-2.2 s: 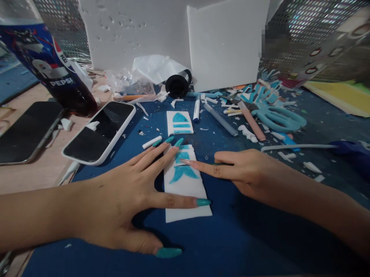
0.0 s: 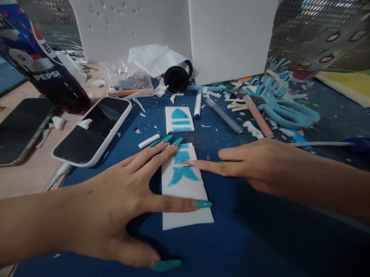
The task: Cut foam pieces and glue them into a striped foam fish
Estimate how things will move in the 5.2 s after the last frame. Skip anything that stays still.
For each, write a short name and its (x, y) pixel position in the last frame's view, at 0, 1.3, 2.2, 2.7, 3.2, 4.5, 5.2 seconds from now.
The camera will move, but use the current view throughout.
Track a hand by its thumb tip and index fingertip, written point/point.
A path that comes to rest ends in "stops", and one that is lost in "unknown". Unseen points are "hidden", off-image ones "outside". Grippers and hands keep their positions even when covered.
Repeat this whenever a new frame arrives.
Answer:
green craft knife: hidden (181, 166) (182, 166) (182, 166) (182, 167) (211, 159) hidden
left hand: (156, 266)/(200, 205) (156, 262)/(201, 207) (159, 261)/(201, 206) (158, 261)/(201, 207) (157, 265)/(202, 207) (154, 260)/(201, 206) (151, 256)/(203, 208)
right hand: (248, 163)/(189, 161) (241, 162)/(183, 162) (241, 162)/(187, 162) (240, 163)/(185, 163) (234, 162)/(186, 163) (237, 160)/(181, 165) (274, 156)/(206, 159)

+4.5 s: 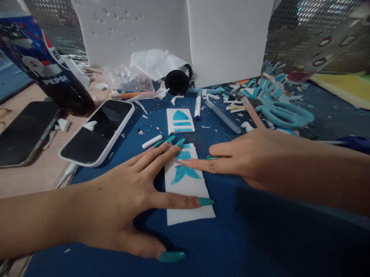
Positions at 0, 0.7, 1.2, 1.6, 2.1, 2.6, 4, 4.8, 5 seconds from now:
green craft knife: (212, 158) hidden hidden hidden hidden hidden hidden hidden (281, 149)
translucent marker cap: (199, 94) (199, 94) (199, 94) (199, 94) (199, 94) (199, 94) (199, 94) (199, 94) (193, 103)
left hand: (160, 254)/(204, 203) (156, 251)/(206, 204) (164, 249)/(206, 204) (161, 250)/(204, 210) (161, 249)/(202, 211) (163, 244)/(205, 210) (162, 236)/(203, 209) (162, 240)/(205, 210) (162, 246)/(206, 212)
right hand: (236, 160)/(183, 164) (271, 155)/(207, 158) (243, 128)/(212, 113) (235, 128)/(205, 113) (225, 132)/(202, 112) (245, 126)/(236, 98) (249, 124)/(236, 104) (237, 112)/(230, 93) (219, 105)/(200, 100)

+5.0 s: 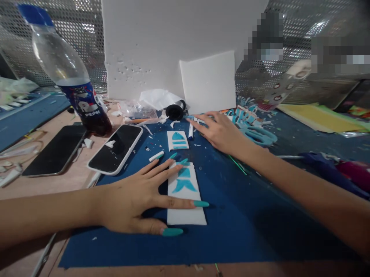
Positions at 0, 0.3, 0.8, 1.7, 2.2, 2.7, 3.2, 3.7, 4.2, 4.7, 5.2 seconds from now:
white marker with blue end: (191, 131) (188, 130) (187, 162) (208, 160) (218, 160) (211, 162) (212, 164) (213, 163) (214, 163) stops
translucent marker cap: (188, 126) (177, 141) (155, 171) hidden hidden hidden hidden hidden hidden hidden hidden
left hand: (166, 233)/(196, 204) (167, 223)/(191, 185) (160, 184)/(162, 174) (161, 201)/(157, 201) (163, 266)/(170, 227) (160, 245)/(172, 220) (164, 240)/(174, 220) (155, 231)/(166, 223) (154, 249)/(168, 223) (156, 248)/(174, 220) (157, 250)/(177, 219)
right hand: (204, 129)/(191, 125) (192, 129)/(190, 131) (173, 167)/(180, 164) unknown

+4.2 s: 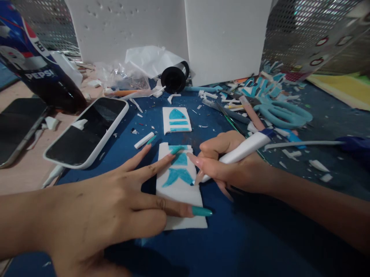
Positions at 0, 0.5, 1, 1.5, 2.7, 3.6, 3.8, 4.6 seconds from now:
white marker with blue end: (236, 155) (237, 154) (238, 153) (233, 150) (255, 148) (190, 241) (189, 260) (221, 124)
translucent marker cap: hidden hidden hidden hidden (148, 162) (151, 223) (147, 242) (189, 110)
left hand: outside/(158, 236) (139, 276)/(167, 230) outside/(172, 229) outside/(167, 229) (141, 165)/(145, 167) (138, 245)/(147, 218) unknown
right hand: (196, 160)/(231, 180) (196, 160)/(231, 177) (197, 159)/(237, 172) (188, 151)/(227, 164) (251, 123)/(231, 138) unknown

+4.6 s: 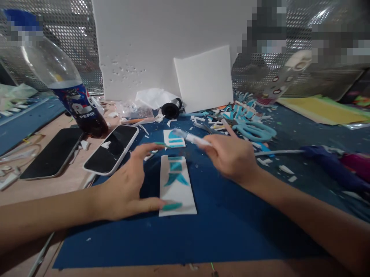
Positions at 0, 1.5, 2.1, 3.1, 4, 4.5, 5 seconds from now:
green craft knife: hidden (180, 170) (177, 172) (176, 171) (200, 173) (202, 166) (185, 180)
translucent marker cap: (180, 133) (188, 135) stops
left hand: (163, 202)/(160, 148) (151, 254)/(185, 196) (151, 249)/(185, 196) (152, 252)/(186, 195) (156, 244)/(188, 197) (157, 243)/(187, 197) (148, 255)/(188, 206)
right hand: (200, 148)/(202, 148) (207, 163)/(183, 166) (208, 163)/(181, 169) (214, 164)/(180, 168) (241, 172)/(207, 170) (241, 163)/(209, 161) (216, 177)/(187, 172)

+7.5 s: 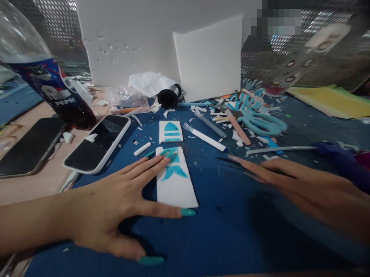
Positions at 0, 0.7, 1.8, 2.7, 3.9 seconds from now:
white foam strip with blue fish tail drawing: (175, 178) (163, 162) (149, 179) (156, 159) (160, 170)
green craft knife: (231, 161) hidden (212, 159) stops
left hand: (143, 253)/(184, 213) (141, 222)/(154, 153) (151, 171)/(152, 143) (136, 167)/(151, 166) (161, 192)/(162, 147)
right hand: (275, 181)/(239, 163) (163, 188)/(178, 172) (170, 171)/(186, 182) (188, 141)/(181, 162) (166, 182)/(182, 209)

